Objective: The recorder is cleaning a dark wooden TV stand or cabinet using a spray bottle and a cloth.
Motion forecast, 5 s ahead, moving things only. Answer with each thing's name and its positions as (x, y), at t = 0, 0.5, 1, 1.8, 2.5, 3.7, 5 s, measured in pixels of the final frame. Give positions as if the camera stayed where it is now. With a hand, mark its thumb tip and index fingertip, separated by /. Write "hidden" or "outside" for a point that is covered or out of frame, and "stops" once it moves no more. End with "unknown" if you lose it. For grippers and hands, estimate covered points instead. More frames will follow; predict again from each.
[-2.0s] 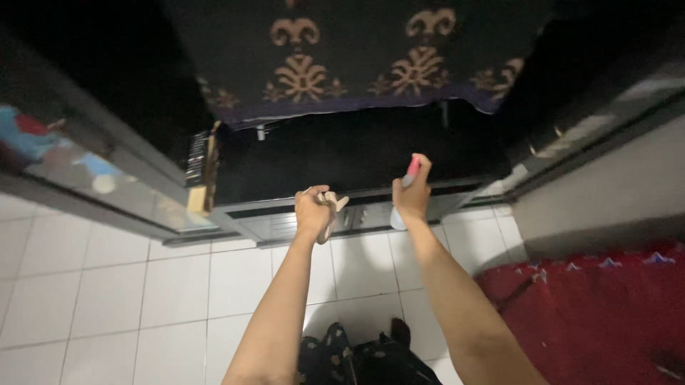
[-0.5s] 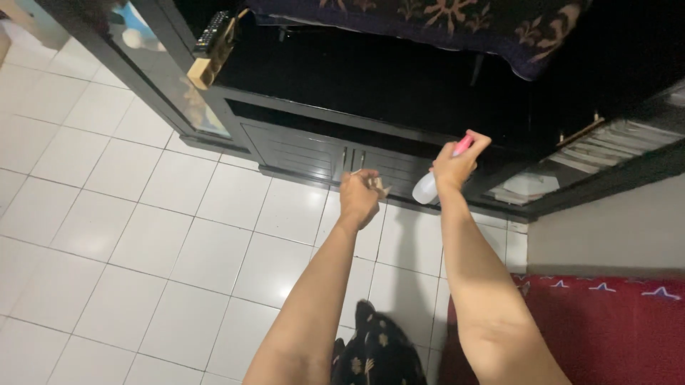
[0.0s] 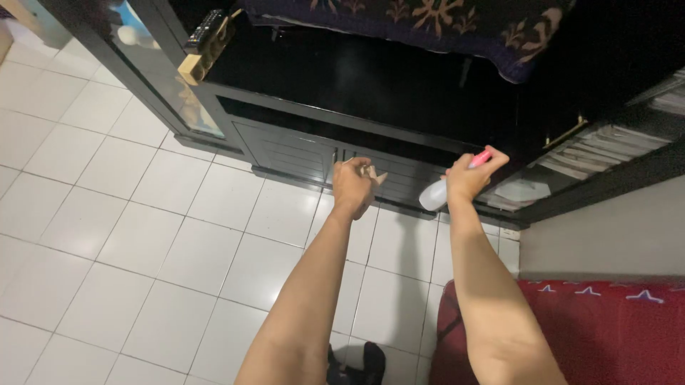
white spray bottle with pink nozzle: (449, 183) (463, 189) (434, 214) (353, 209) (293, 198) (336, 196) (357, 159)
beige cleaning cloth: (371, 178) (383, 175) (377, 197) (322, 207) (266, 202) (318, 236) (441, 129)
left hand: (367, 178)/(369, 163) (379, 179)/(380, 165) (371, 203)/(374, 188) (315, 210)/(318, 197) (258, 209)/(262, 194) (347, 214)/(343, 206) (366, 170)/(361, 163)
right hand: (469, 157)/(486, 149) (483, 166)/(500, 160) (449, 193)/(461, 188) (360, 188)/(373, 178) (295, 176)/(305, 163) (336, 171)/(342, 153) (472, 108)/(456, 101)

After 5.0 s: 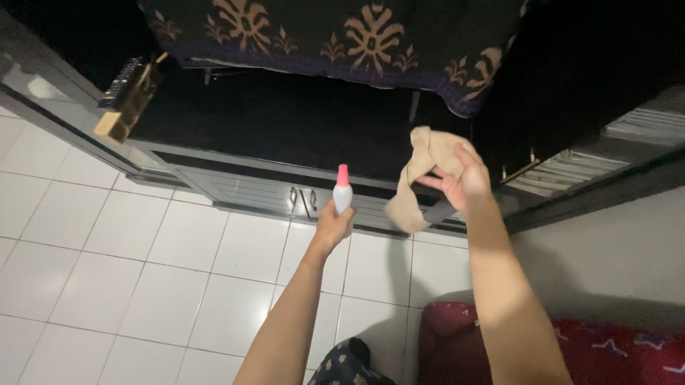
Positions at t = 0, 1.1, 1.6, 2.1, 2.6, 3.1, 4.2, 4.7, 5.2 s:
white spray bottle with pink nozzle: (342, 197) (372, 171) (376, 163) (382, 159) (385, 150) (373, 144) (352, 169) (344, 173) (305, 183)
beige cleaning cloth: (428, 166) (402, 163) (431, 141) (404, 160) (443, 125) (439, 105) (459, 144) (422, 142) (394, 126)
left hand: (353, 208)/(347, 199) (379, 183)/(375, 168) (386, 171)/(378, 161) (392, 168)/(383, 159) (395, 157)/(383, 157) (385, 149)/(374, 148) (362, 175)/(352, 172) (356, 178)/(345, 175) (317, 184)/(305, 177)
right hand: (460, 144)/(442, 135) (404, 170)/(397, 163) (429, 146)/(440, 131) (410, 175)/(401, 162) (443, 140)/(437, 127) (438, 112)/(442, 105) (454, 165)/(458, 139) (412, 157)/(412, 135) (399, 142)/(394, 121)

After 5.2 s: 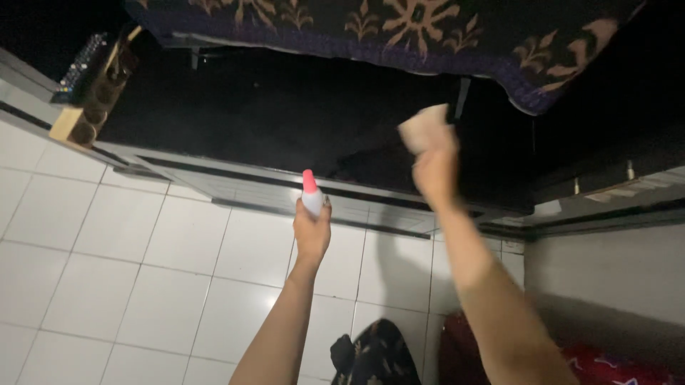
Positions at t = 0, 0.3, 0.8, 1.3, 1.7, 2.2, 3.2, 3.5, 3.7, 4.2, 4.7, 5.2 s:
white spray bottle with pink nozzle: (311, 200) (333, 187) (330, 172) (317, 173) (285, 200) (283, 205) (272, 191) (264, 187) (240, 198) (228, 193) (188, 195) (188, 187)
beige cleaning cloth: (425, 128) (377, 136) (413, 100) (382, 105) (379, 130) (332, 139) (401, 93) (288, 113) (247, 176) (344, 86) (198, 158) (296, 69)
left hand: (327, 202)/(311, 191) (348, 192)/(334, 181) (346, 175)/(334, 172) (333, 176)/(320, 174) (301, 200)/(290, 199) (299, 206)/(284, 204) (285, 189)/(271, 187) (278, 185)/(264, 185) (252, 188)/(242, 189) (240, 191)/(225, 193) (202, 193)/(190, 193) (200, 186)/(185, 186)
right hand: (431, 149)/(425, 121) (395, 158)/(389, 133) (415, 117)/(419, 86) (379, 119)/(369, 103) (391, 151)/(380, 125) (351, 151)/(333, 133) (396, 101)/(399, 81) (297, 127)/(280, 112) (272, 185)/(255, 173) (349, 103)/(345, 73) (226, 168)/(207, 161) (301, 83)/(302, 58)

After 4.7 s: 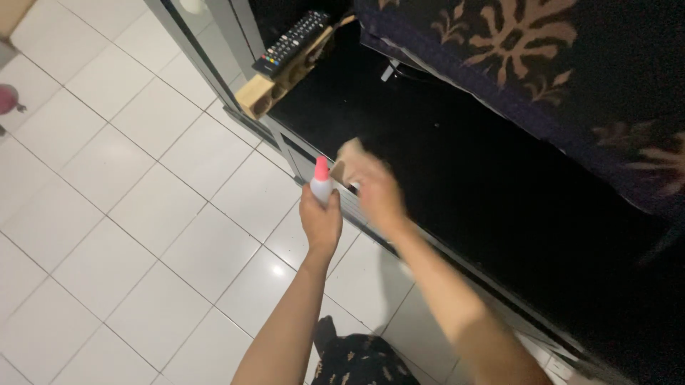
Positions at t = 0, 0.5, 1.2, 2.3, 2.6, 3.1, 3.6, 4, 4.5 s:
white spray bottle with pink nozzle: (321, 187) (323, 179) (309, 173) (313, 164) (312, 161) (313, 147) (337, 121) (349, 115) (345, 114)
beige cleaning cloth: (351, 160) (463, 113) (349, 144) (385, 96) (336, 125) (350, 109) (365, 119) stops
left hand: (335, 192)/(323, 185) (335, 183)/(320, 176) (322, 174)/(309, 170) (325, 167)/(312, 163) (324, 165)/(308, 160) (325, 150)/(310, 145) (346, 128)/(332, 122) (358, 125)/(342, 115) (355, 122)/(342, 117)
right hand: (365, 178)/(352, 164) (457, 126)/(473, 104) (367, 160)/(357, 144) (390, 116)/(383, 93) (355, 142)/(336, 120) (352, 120)/(349, 90) (413, 78)/(400, 59) (401, 88)/(400, 62) (398, 92)/(386, 78)

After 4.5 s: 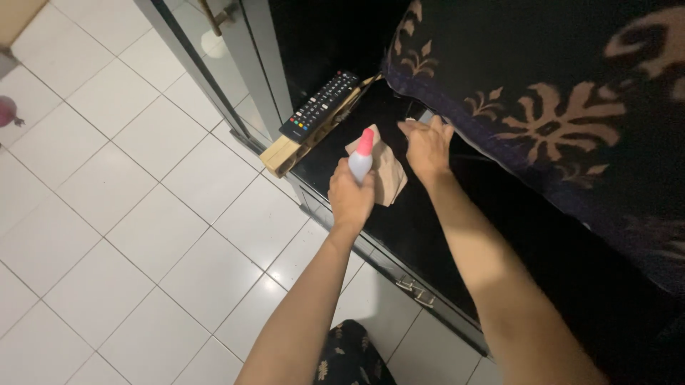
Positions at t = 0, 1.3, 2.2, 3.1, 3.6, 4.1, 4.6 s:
white spray bottle with pink nozzle: (361, 163) (356, 164) (346, 165) (317, 209) (312, 221) (323, 212) (320, 207)
beige cleaning cloth: (383, 167) (383, 167) (390, 100) (350, 206) (372, 177) (381, 153) (372, 126)
left hand: (371, 172)/(357, 165) (369, 172)/(353, 166) (358, 172)/(342, 166) (330, 216)/(316, 209) (327, 228)/(309, 221) (335, 219)/(320, 209) (333, 213)/(317, 204)
right hand: (414, 137)/(401, 123) (401, 139)/(387, 122) (401, 108)/(398, 82) (372, 207)/(359, 198) (397, 188)/(384, 171) (392, 166)/(390, 142) (376, 144)/(377, 110)

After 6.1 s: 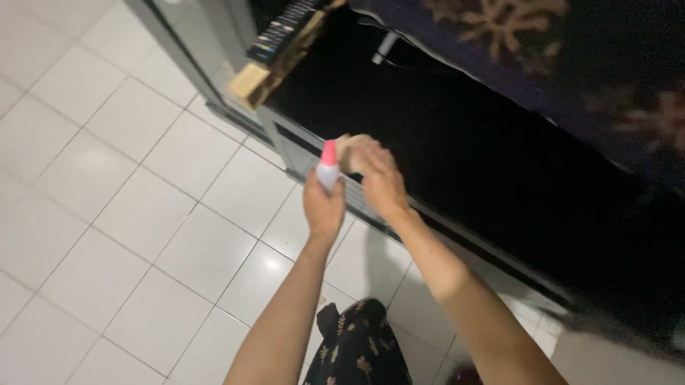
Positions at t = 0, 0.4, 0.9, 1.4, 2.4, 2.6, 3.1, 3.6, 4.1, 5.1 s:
white spray bottle with pink nozzle: (327, 173) (345, 197) (342, 205) (302, 175) (248, 134) (257, 133) (298, 138) (285, 137) (272, 134) hidden
beige cleaning cloth: (354, 153) (524, 143) (413, 147) (336, 138) (293, 104) (305, 119) (356, 148) (374, 152) (321, 106) (319, 92)
black remote control: (283, 28) (283, 28) (283, 28) (283, 28) (285, 31) (295, 42) (360, 81) (348, 81) (343, 75) (343, 75)
left hand: (340, 180)/(321, 168) (359, 203)/(344, 195) (356, 208)/(340, 198) (318, 174)/(307, 173) (221, 122)/(253, 127) (230, 119)/(262, 128) (270, 121)/(303, 133) (257, 121)/(290, 135) (252, 101)/(262, 119) (267, 94)/(278, 104)
right hand: (371, 172)/(358, 147) (516, 161)/(525, 134) (432, 155)/(426, 129) (357, 134)/(340, 112) (283, 61)/(293, 82) (306, 83)/(307, 93) (355, 116)/(361, 126) (371, 118)/(386, 128) (330, 101)/(337, 86) (324, 106)/(328, 68)

